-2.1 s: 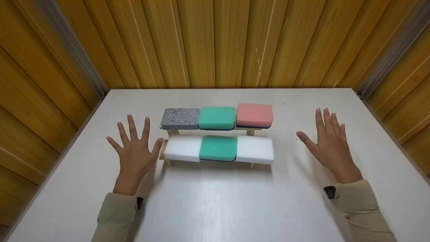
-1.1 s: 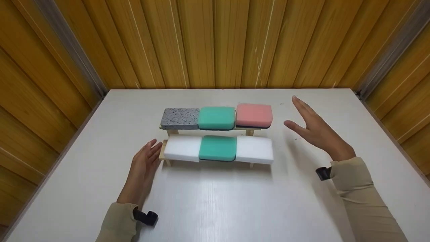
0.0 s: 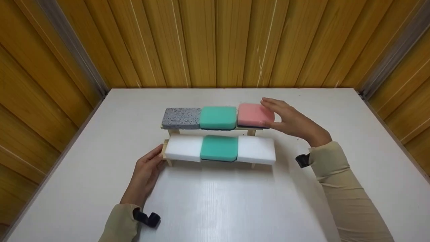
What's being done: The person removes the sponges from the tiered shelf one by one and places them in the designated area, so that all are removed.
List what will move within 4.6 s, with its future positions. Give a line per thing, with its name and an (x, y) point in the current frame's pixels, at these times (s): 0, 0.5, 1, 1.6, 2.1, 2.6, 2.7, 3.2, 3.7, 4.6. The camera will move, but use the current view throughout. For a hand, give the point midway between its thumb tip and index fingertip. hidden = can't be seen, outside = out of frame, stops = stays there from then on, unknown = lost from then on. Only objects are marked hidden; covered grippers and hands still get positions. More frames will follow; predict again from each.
pink sponge: (256, 115) (256, 115) (256, 115) (258, 115) (261, 115) (269, 115) (272, 115) (281, 115) (288, 119) (288, 125)
right hand: (265, 115) (263, 118) (262, 119) (263, 119) (267, 119) (275, 119) (277, 119) (286, 119) (293, 122) (293, 128)

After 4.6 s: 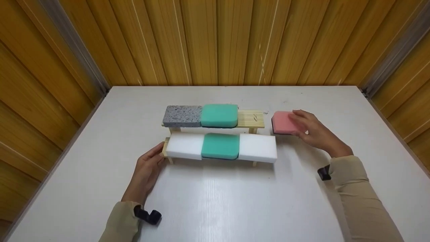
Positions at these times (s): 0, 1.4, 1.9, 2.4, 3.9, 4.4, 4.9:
pink sponge: (290, 123) (286, 133) (286, 133) (282, 134) stops
right hand: (295, 126) (293, 136) (293, 136) (292, 126) (269, 102) (255, 103) (242, 106)

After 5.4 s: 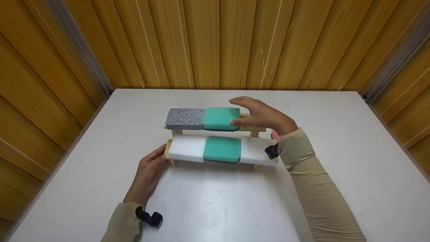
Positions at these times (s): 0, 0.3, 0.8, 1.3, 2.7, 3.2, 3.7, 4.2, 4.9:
green sponge: (222, 119) (222, 119) (222, 119) (222, 119) (230, 117) (238, 117) (250, 114) (262, 112) (275, 113)
right hand: (234, 114) (230, 117) (226, 119) (226, 122) (235, 119) (244, 118) (256, 116) (269, 115) (282, 115)

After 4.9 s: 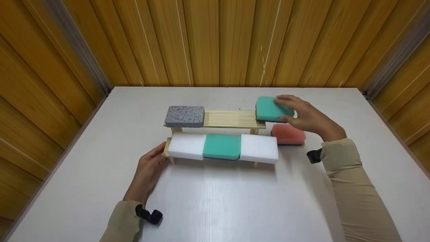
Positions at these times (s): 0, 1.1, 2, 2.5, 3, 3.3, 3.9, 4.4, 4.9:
green sponge: (275, 110) (293, 115) (305, 122) (313, 124) (318, 125) (321, 125) (325, 127) (324, 129) (322, 132)
right hand: (282, 112) (299, 118) (311, 125) (319, 127) (325, 128) (328, 128) (332, 130) (331, 131) (328, 134)

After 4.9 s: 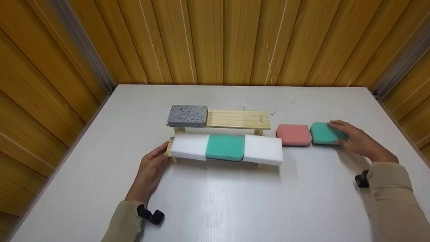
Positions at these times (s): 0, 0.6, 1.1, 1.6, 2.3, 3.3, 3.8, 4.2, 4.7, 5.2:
right hand: (336, 135) (332, 137) (333, 140) (332, 140) (332, 136) (317, 126) (300, 122) (286, 121) (270, 118) (254, 114)

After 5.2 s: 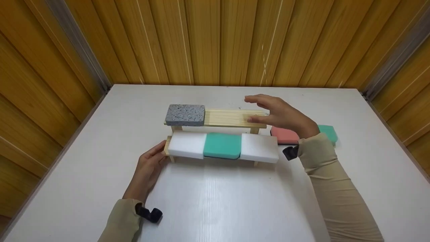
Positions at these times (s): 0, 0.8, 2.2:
right hand: (250, 112) (224, 111) (198, 115)

